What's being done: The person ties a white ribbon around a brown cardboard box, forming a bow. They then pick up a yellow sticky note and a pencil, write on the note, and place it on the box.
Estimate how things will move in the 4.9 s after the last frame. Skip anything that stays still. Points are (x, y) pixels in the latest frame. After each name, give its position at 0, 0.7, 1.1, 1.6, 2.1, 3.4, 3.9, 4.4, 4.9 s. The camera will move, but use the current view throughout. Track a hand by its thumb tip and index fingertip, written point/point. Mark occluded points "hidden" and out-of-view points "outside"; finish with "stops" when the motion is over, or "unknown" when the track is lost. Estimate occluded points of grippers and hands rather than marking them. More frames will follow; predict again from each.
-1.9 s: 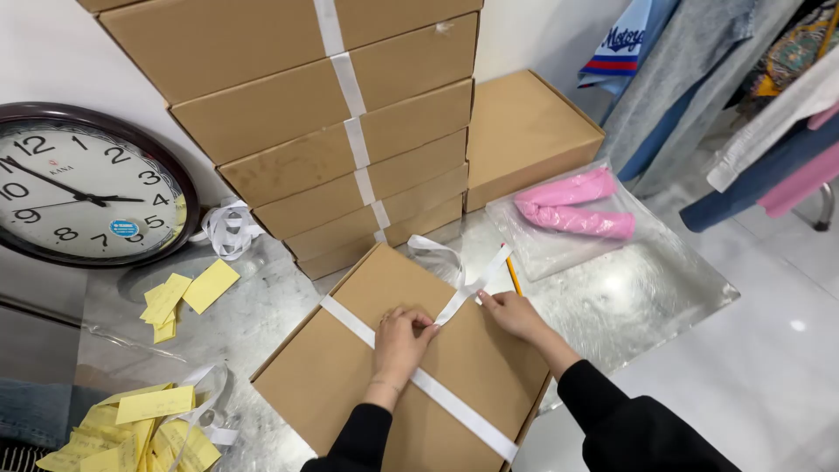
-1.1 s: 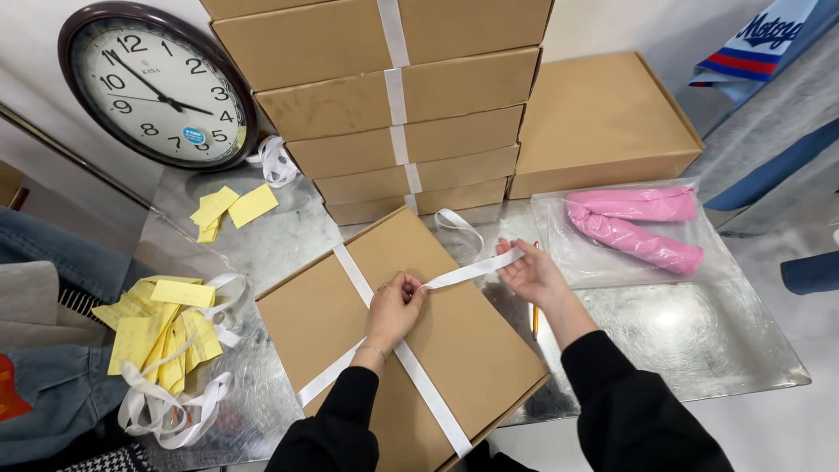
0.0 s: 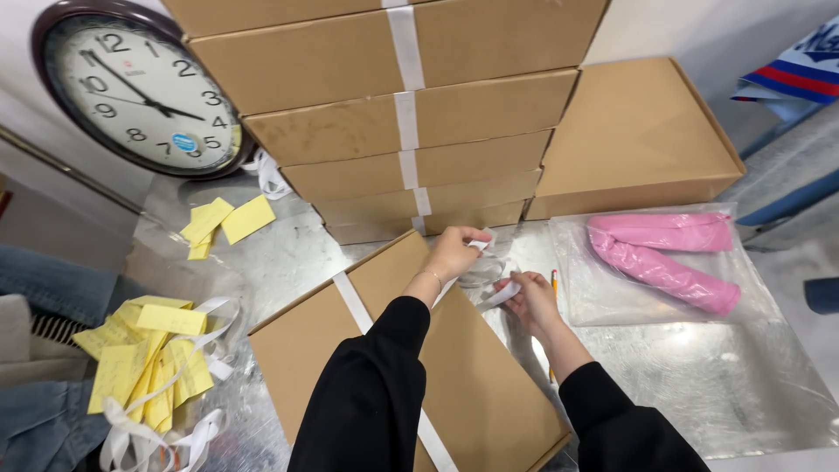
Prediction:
brown cardboard box: (426, 367) (426, 367) (426, 367) (426, 367) (426, 367) (426, 367) (426, 367) (426, 367) (410, 376)
white ribbon: (446, 288) (371, 378) (356, 399) (364, 402) (389, 365) (389, 367) (397, 363) (399, 372) (396, 356)
left hand: (474, 252)/(488, 238) (425, 291)/(423, 294) (346, 462)/outside (358, 449)/(365, 440) (366, 416)/(368, 410) outside (217, 471)/outside (211, 464)/(215, 465) (271, 449)/(278, 453)
right hand: (510, 273)/(516, 275) (360, 383)/(343, 376) outside/(297, 454) (377, 452)/(380, 442) (444, 362)/(450, 357) (467, 265)/(481, 302) (500, 283)/(510, 295) (523, 300)/(533, 313) (504, 302)/(511, 322)

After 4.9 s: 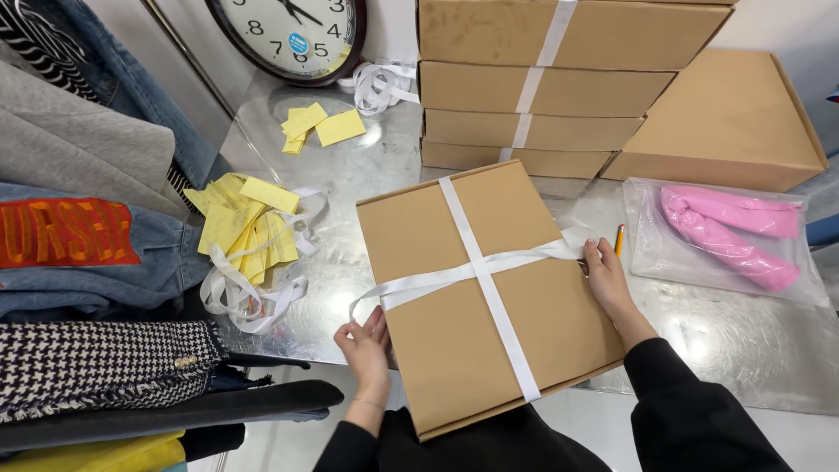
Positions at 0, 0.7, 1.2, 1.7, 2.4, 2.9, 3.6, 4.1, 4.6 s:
left hand: (352, 324)/(358, 330) (314, 294)/(319, 292) (298, 266)/(307, 263) (452, 162)/(455, 167) (463, 208)/(479, 213) (336, 261)/(350, 266) (417, 285)/(413, 270) (459, 268)/(454, 264) (447, 274)/(444, 297)
right hand: (588, 240)/(591, 259) (596, 212)/(601, 220) (589, 195)/(589, 196) (465, 254)/(467, 259) (505, 240)/(485, 240) (576, 242)/(576, 241) (545, 256)/(550, 234) (511, 267)/(519, 261) (526, 282)/(527, 286)

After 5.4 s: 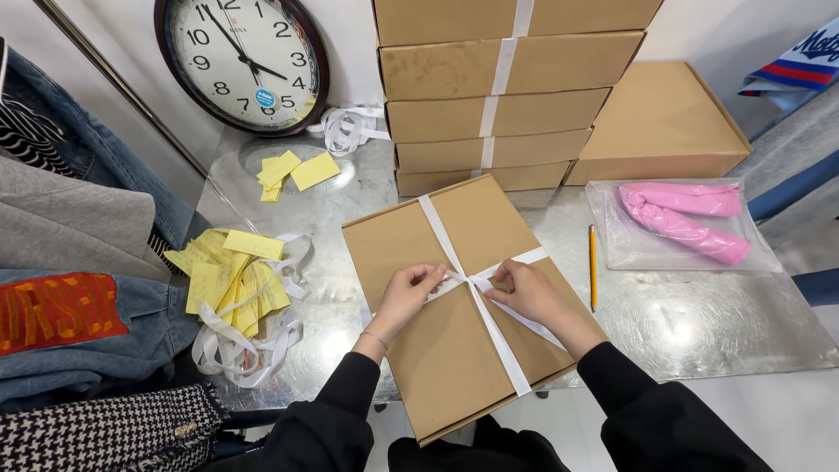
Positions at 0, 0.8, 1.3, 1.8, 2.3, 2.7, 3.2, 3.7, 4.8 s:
left hand: (443, 270)/(445, 282) (443, 221)/(449, 230) (471, 260)/(477, 247) (466, 266)/(448, 249) (461, 278)/(461, 257) (457, 271)/(460, 258) (444, 266)/(443, 264) (419, 281)/(418, 284) (472, 297)/(474, 281)
right hand: (492, 297)/(500, 285) (475, 232)/(474, 237) (465, 254)/(464, 238) (468, 251)/(466, 251) (469, 253)/(468, 247) (475, 271)/(472, 272) (481, 276)/(472, 269) (507, 282)/(498, 279) (500, 300)/(514, 270)

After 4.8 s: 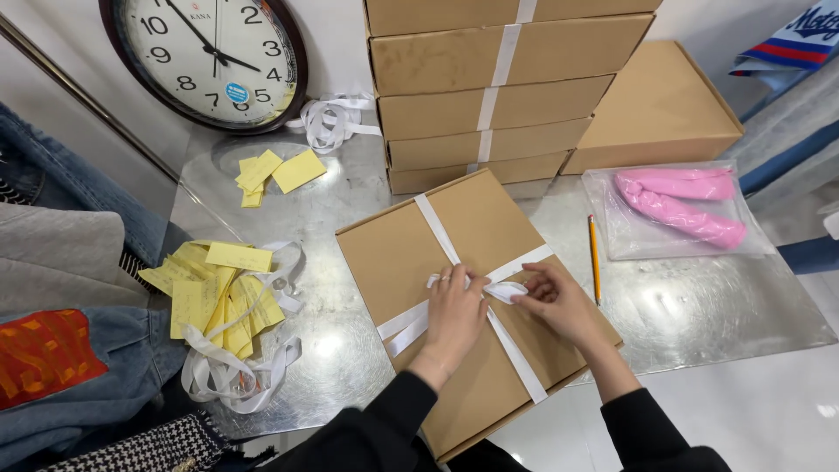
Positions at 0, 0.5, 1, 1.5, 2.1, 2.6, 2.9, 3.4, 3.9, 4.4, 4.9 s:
left hand: (484, 303)/(485, 286) (489, 288)/(489, 284) (487, 284)/(488, 281) (477, 296)/(477, 293) (470, 317)/(482, 308) (500, 320)/(487, 283) (493, 323)/(492, 287) (368, 322)/(354, 313) (442, 322)/(447, 300) (468, 292)/(468, 289) (469, 290)/(466, 286)
right hand: (512, 303)/(523, 271) (519, 296)/(519, 273) (512, 299)/(516, 287) (515, 286)/(519, 284) (499, 308)/(507, 295) (511, 308)/(511, 305) (511, 313)/(512, 302) (579, 290)/(585, 277) (532, 286)/(538, 261) (530, 284)/(553, 261) (527, 282)/(549, 260)

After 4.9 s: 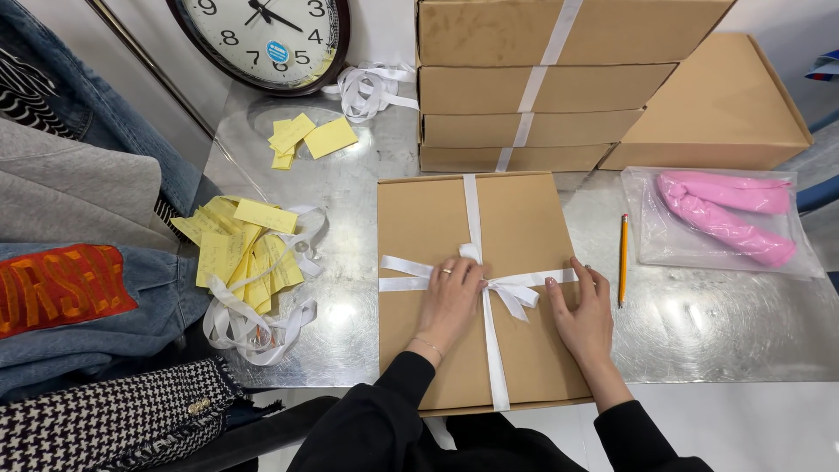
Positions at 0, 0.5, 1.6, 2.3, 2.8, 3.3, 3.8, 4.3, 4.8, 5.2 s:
white ribbon: (486, 283) (501, 274) stops
yellow sticky note: (292, 131) (292, 131) (291, 137) (325, 101) (344, 155) (335, 179) (481, 245) (600, 299) (610, 297) (578, 326)
small bunch of folded yellow notes: (282, 153) (282, 153) (295, 162) (366, 155) (337, 195) (340, 188) stops
left hand: (485, 281)/(483, 277) (377, 326)/(380, 307) (296, 165)/(287, 160) (318, 140)/(311, 144) (327, 182)/(289, 163) (320, 186)/(312, 170) (455, 233)/(462, 233) (556, 294)/(569, 295) (573, 287)/(569, 278) (543, 332)/(540, 328)
right hand: (548, 280)/(573, 260) (578, 310)/(581, 292) (410, 193)/(405, 196) (369, 156)/(375, 155) (331, 155)/(339, 155) (343, 202)/(342, 174) (512, 295)/(511, 259) (656, 319)/(618, 289) (640, 306)/(630, 301) (614, 287)/(632, 293)

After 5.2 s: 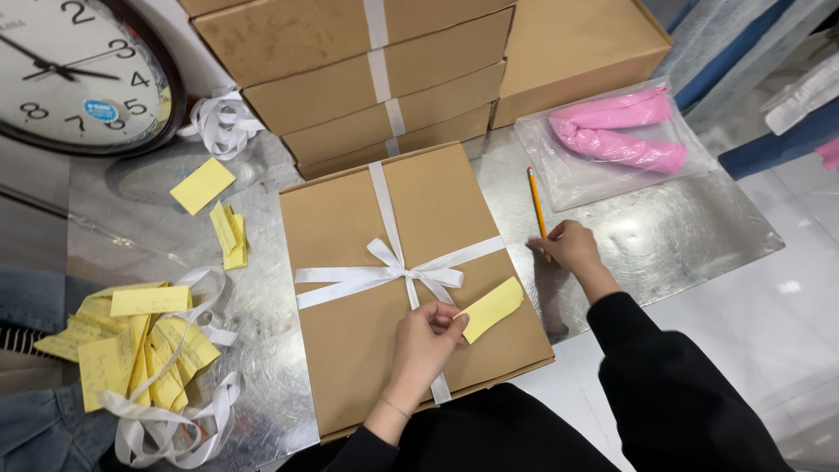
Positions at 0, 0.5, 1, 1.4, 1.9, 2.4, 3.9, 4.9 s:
yellow sticky note: (490, 309) (480, 308) (463, 314) (456, 325) (466, 332) (471, 331) (469, 323) (470, 323)
yellow pencil: (539, 212) (602, 266) (554, 305) (541, 305) (551, 307) (562, 322) (539, 313) (541, 315)
left hand: (464, 323)/(461, 319) (453, 329)/(450, 327) (459, 337)/(452, 336) (456, 341)/(451, 343) (462, 352)/(459, 354) (462, 354)/(458, 354) stops
right hand: (532, 243)/(551, 241) (534, 271)/(537, 267) (469, 295)/(480, 299) (461, 299)/(471, 305) (469, 306)/(486, 316) (470, 308)/(486, 304) (457, 314)/(471, 334) (461, 310)/(477, 334)

